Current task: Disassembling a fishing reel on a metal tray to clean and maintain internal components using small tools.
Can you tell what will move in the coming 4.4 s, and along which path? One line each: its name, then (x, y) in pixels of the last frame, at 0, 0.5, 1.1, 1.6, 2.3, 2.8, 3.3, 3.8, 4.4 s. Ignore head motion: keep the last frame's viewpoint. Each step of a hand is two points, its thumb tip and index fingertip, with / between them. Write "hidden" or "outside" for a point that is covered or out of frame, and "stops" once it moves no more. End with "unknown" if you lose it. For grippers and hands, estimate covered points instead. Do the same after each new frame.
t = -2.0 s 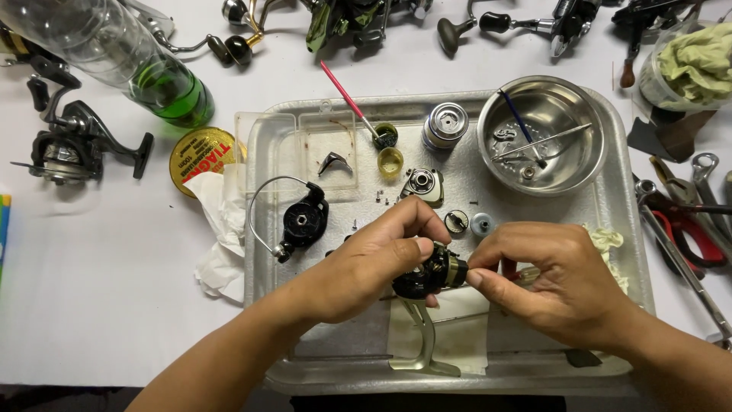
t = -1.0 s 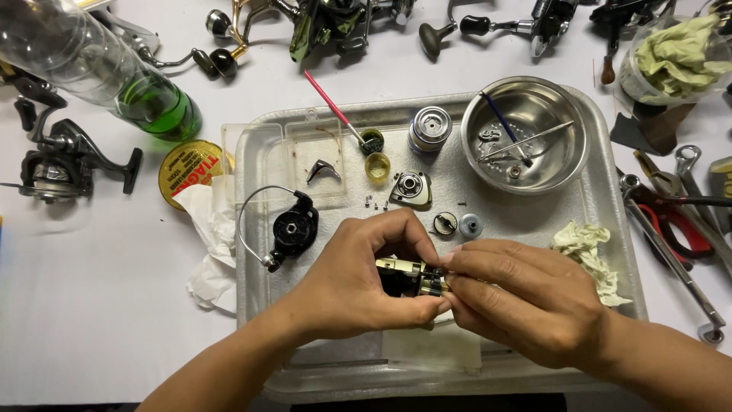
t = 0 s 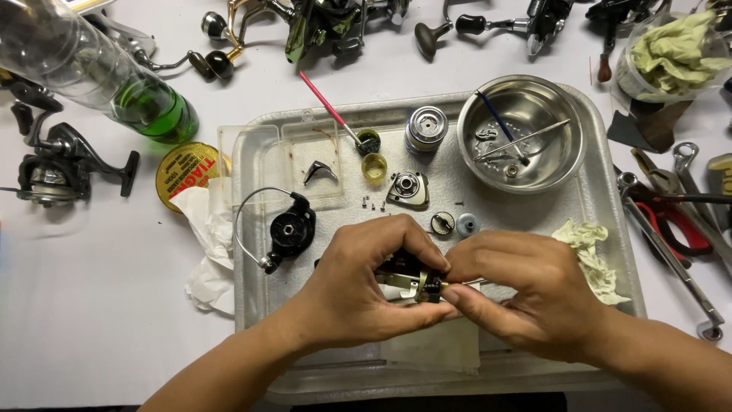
black and silver fishing reel body: (408, 282) (409, 285) (409, 288) (410, 292) (410, 287) (404, 265) (327, 204) (316, 195) (352, 199)
crumpled pale green cloth: (590, 254) (590, 254) (590, 254) (590, 254) (590, 254) (590, 254) (590, 254) (579, 264) (569, 277)
left hand: (460, 307)/(435, 269) (456, 312)/(436, 277) (461, 303)/(442, 280) (464, 310)/(442, 287) (463, 308)/(441, 285) (448, 282)/(426, 247) (357, 199)/(319, 179) (269, 162)/(303, 158) (319, 178)/(331, 174)
right hand: (447, 290)/(450, 283) (450, 295)/(457, 296) (446, 294)/(450, 304) (446, 303)/(452, 312) (447, 299)/(464, 308) (456, 264)/(441, 249) (544, 234)/(543, 201) (576, 265)/(572, 252) (577, 292)/(551, 274)

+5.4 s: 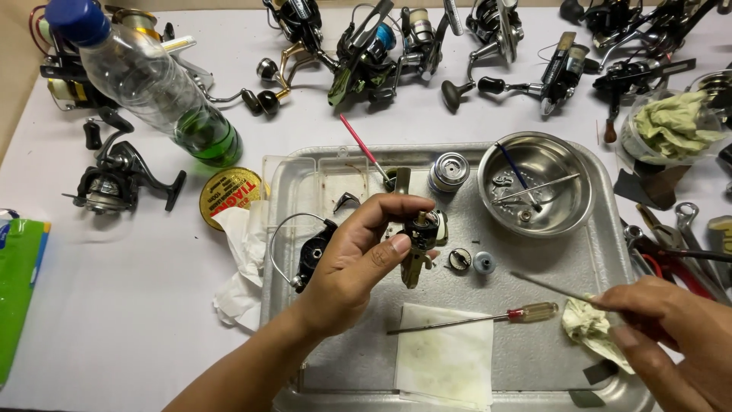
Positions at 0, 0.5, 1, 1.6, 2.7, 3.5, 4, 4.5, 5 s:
red-handled screwdriver: (578, 296) (524, 290) (507, 282) (503, 280) (500, 273) (502, 273) (488, 272) (496, 276) (489, 276)
right hand: (621, 330)/(597, 298) (571, 331)/(543, 280) (545, 307)/(533, 280) (535, 314)/(528, 277) (535, 301)/(526, 271) (537, 300)/(527, 267) (525, 302)/(509, 270) (536, 302)/(522, 275) (525, 304)/(512, 275)

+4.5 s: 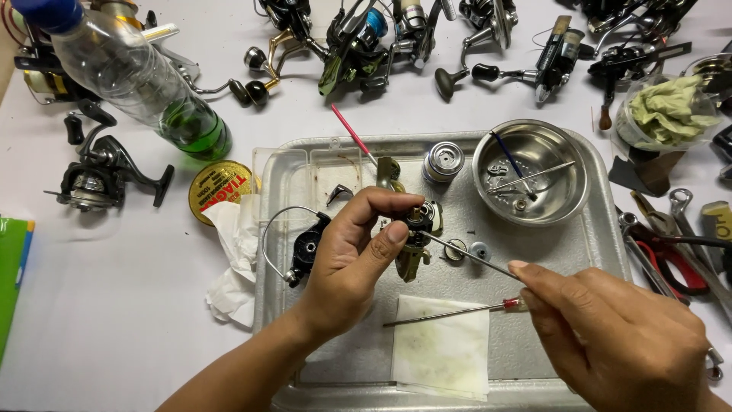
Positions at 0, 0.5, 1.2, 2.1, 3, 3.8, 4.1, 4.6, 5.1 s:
red-handled screwdriver: (492, 265) (484, 266) (493, 265) (482, 263) (483, 263) (477, 260) (473, 259) (486, 259) (492, 265)
left hand: (400, 227)/(418, 204) (396, 226)/(414, 200) (399, 225)/(414, 200) (400, 223)/(412, 197) (400, 229)/(416, 200) (396, 222)/(409, 196) (396, 220)/(406, 195) (391, 217)/(402, 190) (397, 222)/(410, 189)
right hand: (532, 292)/(518, 264) (521, 294)/(507, 265) (534, 289)/(520, 258) (509, 287)/(503, 264) (514, 282)/(503, 267) (501, 280)/(499, 268) (497, 280)/(492, 266) (515, 280)/(501, 263) (523, 280)/(516, 275)

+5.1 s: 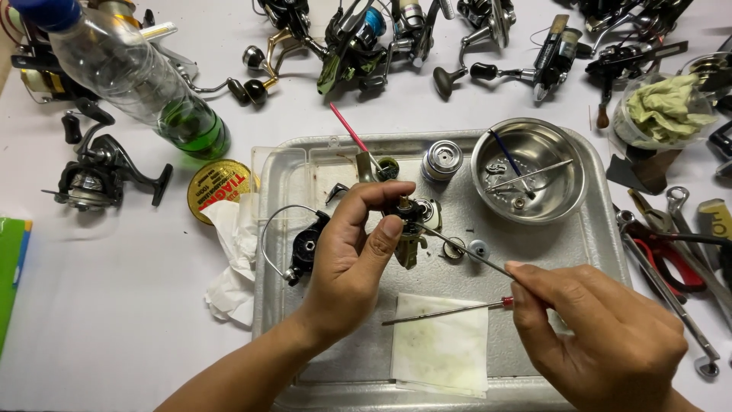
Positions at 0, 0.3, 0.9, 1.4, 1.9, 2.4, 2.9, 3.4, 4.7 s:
black and silver fishing reel body: (406, 224) (408, 225) (404, 224) (404, 222) (405, 221) (404, 221) (404, 216) (412, 224) (419, 234)
red-handled screwdriver: (489, 263) (485, 261) (476, 258) (472, 258) (474, 257) (473, 259) (488, 264) (503, 258) (497, 261)
left hand: (395, 220)/(408, 188) (400, 223)/(413, 195) (399, 221)/(419, 195) (398, 224)/(414, 195) (401, 225)/(415, 195) (399, 225)/(415, 193) (408, 228)/(408, 191) (417, 237)/(425, 206) (416, 237)/(423, 207)
right hand: (520, 278)/(513, 273) (510, 272)/(507, 261) (508, 270)/(500, 255) (497, 281)/(493, 260) (500, 282)/(491, 259) (497, 285)/(491, 263) (510, 282)/(502, 268) (528, 274)/(511, 254) (520, 277)/(506, 260)

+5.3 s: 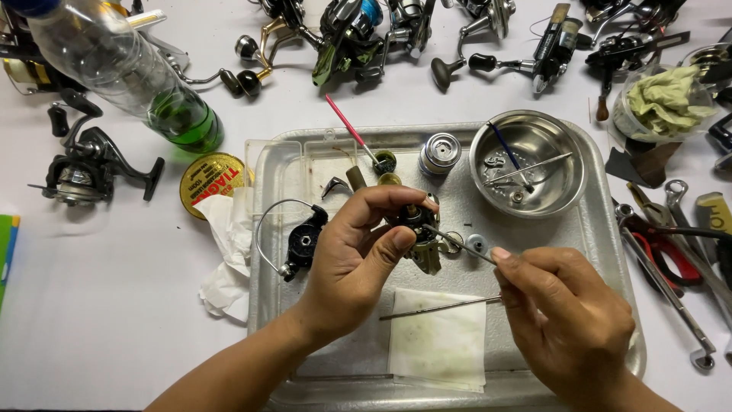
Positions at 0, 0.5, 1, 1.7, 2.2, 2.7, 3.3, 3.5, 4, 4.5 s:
black and silver fishing reel body: (416, 230) (425, 237) (424, 234) (422, 234) (420, 229) (408, 225) (416, 259) (416, 270) (425, 262) (417, 254)
red-handled screwdriver: (482, 255) (495, 253) (489, 257) (491, 254) (488, 254) (492, 291) (508, 329) stops
left hand: (411, 231)/(420, 201) (421, 240)/(432, 207) (417, 235)/(429, 202) (414, 235)/(426, 202) (413, 231)/(420, 196) (393, 214)/(409, 181) (407, 241)/(421, 187) (410, 247)/(429, 204) (417, 274)/(431, 219) (431, 273)/(429, 227)
right hand: (508, 274)/(501, 255) (516, 264)/(513, 249) (499, 272)/(498, 260) (505, 267)/(500, 255) (493, 267)/(492, 256) (508, 298)/(503, 283) (498, 274)/(497, 248) (454, 272)/(436, 214) (442, 273)/(434, 241) (443, 269)/(439, 240)

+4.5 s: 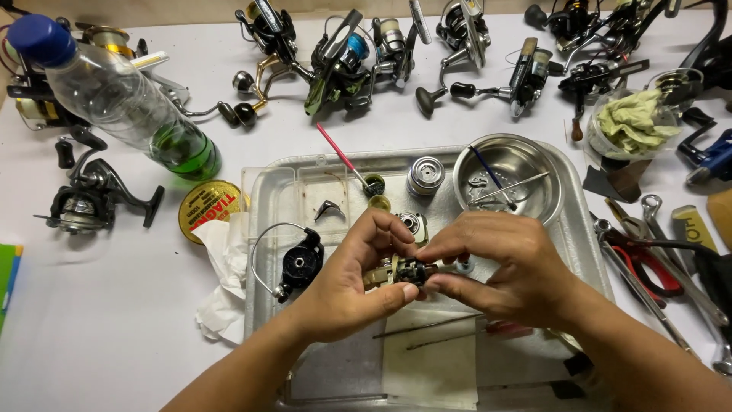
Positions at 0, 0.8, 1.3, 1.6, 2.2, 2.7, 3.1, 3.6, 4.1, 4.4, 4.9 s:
black and silver fishing reel body: (399, 272) (402, 266) (384, 253) (386, 251) (365, 246) (377, 249) (403, 270) (410, 278) (406, 273) (407, 272) (390, 260)
small black ring bearing: hidden (427, 268) (514, 178) (504, 190) (467, 205) (434, 218) stops
brass pinion shaft assembly: hidden hidden (405, 242) (405, 242) (383, 233) (398, 241) (429, 268) (436, 279) (438, 275) (439, 272) (453, 258)
left hand: (413, 290)/(410, 246) (420, 288)/(420, 258) (402, 267)/(394, 238) (397, 269)/(392, 235) (385, 254)/(373, 231) (396, 271)/(379, 231) (417, 291)/(411, 250) (418, 301)/(423, 261) (432, 296)/(428, 252) (433, 294)/(428, 252) (410, 278)/(406, 234)
right hand: (423, 285)/(419, 259) (435, 270)/(428, 250) (515, 189)/(518, 166) (505, 200)/(506, 176) (453, 218)/(454, 225) (449, 226)/(449, 211) (450, 277)/(454, 257) (442, 281)/(445, 271) (447, 276)/(452, 269) (448, 272)/(451, 266) (477, 255)/(477, 251)

